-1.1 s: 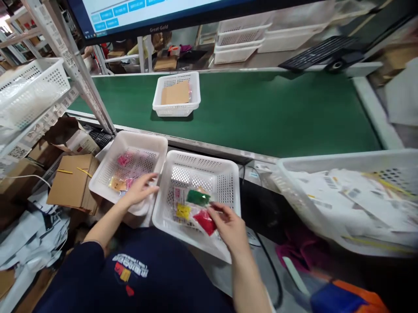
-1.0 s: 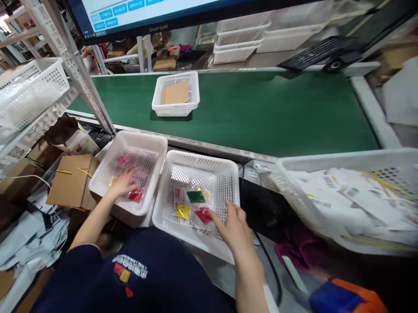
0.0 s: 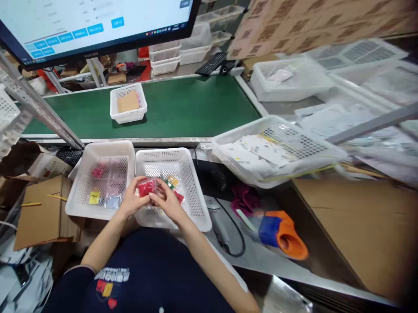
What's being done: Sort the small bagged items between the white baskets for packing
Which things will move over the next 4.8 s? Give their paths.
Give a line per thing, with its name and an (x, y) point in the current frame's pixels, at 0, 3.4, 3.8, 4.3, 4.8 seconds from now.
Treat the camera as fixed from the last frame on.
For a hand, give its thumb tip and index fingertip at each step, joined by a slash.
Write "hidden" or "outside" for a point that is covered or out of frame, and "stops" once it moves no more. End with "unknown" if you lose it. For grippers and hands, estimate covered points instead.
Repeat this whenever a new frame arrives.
bag of green pieces: (169, 183) (169, 183) (169, 183) (169, 183) (159, 187)
bag of red pieces: (178, 197) (178, 197) (178, 197) (171, 187) (164, 166)
bag of red pieces: (147, 187) (171, 163) stops
bag of light yellow pieces: (95, 198) (95, 198) (95, 198) (95, 198) (169, 183)
pink printed packet: hidden (149, 178) (157, 175) (141, 160) (138, 160)
left hand: (153, 197)/(146, 178) (149, 180)/(147, 182) (152, 184)/(153, 180) (139, 169)/(137, 170) (136, 169)/(134, 168)

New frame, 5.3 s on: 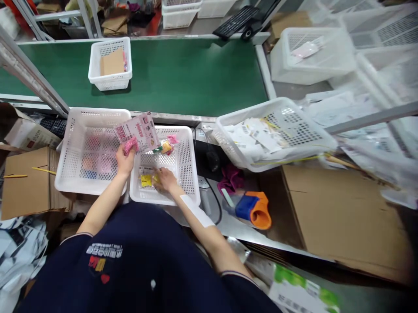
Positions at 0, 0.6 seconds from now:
right hand: (156, 182)/(155, 169) (165, 177)/(164, 163)

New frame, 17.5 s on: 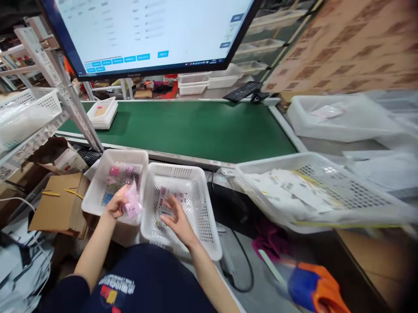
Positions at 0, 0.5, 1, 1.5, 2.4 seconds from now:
bag of light pink pieces: (132, 198) (166, 220) (198, 203) (174, 193) (174, 193)
bag of light pink pieces: (131, 207) (159, 224) (156, 222) (160, 220) hidden
left hand: (131, 200)/(133, 189) (157, 218)/(165, 210) (153, 219)/(160, 208) (152, 211)/(163, 214) (143, 192)/(139, 179)
right hand: (161, 216)/(168, 195) (166, 219)/(168, 207) (192, 204)/(205, 197) (167, 219)/(167, 219) unknown

